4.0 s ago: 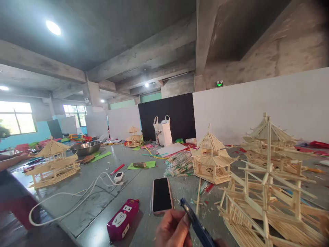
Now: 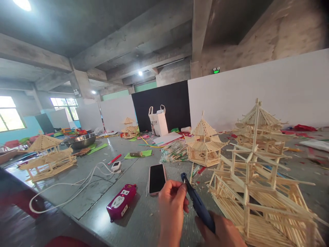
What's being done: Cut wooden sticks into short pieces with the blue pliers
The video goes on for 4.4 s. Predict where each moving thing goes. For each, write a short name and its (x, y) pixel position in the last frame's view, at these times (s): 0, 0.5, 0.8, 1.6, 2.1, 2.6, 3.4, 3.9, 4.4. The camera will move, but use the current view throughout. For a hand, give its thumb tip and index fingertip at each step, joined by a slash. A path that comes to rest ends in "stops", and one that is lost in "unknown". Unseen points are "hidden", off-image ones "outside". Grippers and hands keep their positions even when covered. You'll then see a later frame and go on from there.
blue pliers: hidden (196, 201) (195, 195) (197, 203) (197, 197) (203, 198) (201, 205) (191, 211) (193, 215)
short wooden stick: (184, 182) (184, 179) (184, 175) (178, 173) (176, 195) (186, 212) (184, 219) (168, 212) (165, 201)
left hand: (187, 185)/(187, 190) (185, 181)/(185, 187) (184, 178)/(184, 183) (180, 174)/(177, 179) (177, 197)/(176, 199) (178, 211)/(175, 206) (185, 217)/(185, 225) (166, 208)/(166, 215) (164, 198)/(165, 202)

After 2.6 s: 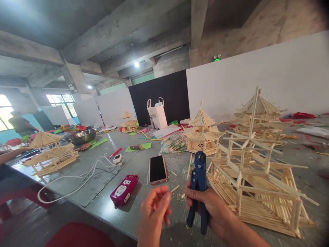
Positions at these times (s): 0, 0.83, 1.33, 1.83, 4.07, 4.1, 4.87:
blue pliers: (199, 183) (197, 189) (188, 195) (190, 199) hidden hidden hidden
short wooden stick: (183, 196) (181, 202) (166, 196) (163, 187) hidden hidden hidden
small two-tier wooden stick pavilion: (203, 132) (203, 132) (203, 132) (203, 132) (201, 125) (201, 124) (205, 119)
left hand: (175, 195)/(173, 191) (182, 200)/(182, 207) (164, 193)/(164, 199) (162, 184)/(163, 188) (189, 120)/(188, 121) (189, 120)/(187, 120) (184, 116)/(182, 115)
right hand: (185, 189)/(186, 189) (185, 196)/(185, 199) (187, 208)/(189, 216) (190, 213)/(190, 215) unknown

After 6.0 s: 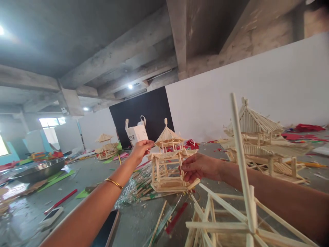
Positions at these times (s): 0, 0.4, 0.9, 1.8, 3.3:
small two-tier wooden stick pavilion: (169, 159) (168, 161) (168, 161) (168, 162) (167, 166)
right hand: (181, 169)/(182, 172) (179, 173)/(180, 174) (178, 172)/(179, 174) (181, 175)/(179, 178) (182, 178)/(182, 184)

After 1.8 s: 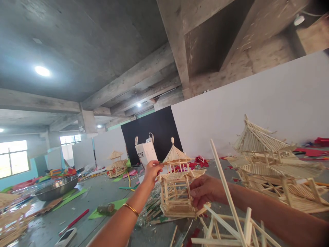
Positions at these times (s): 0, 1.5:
right hand: (190, 195)/(189, 198) (192, 198)/(193, 205)

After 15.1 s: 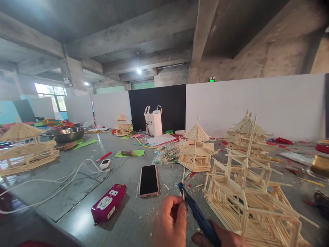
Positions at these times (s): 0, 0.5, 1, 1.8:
short wooden stick: (184, 195) (185, 193) (185, 192) (184, 188)
left hand: (186, 201)/(187, 205) (185, 198)/(187, 204) (186, 194)/(188, 201) (185, 191)/(188, 198)

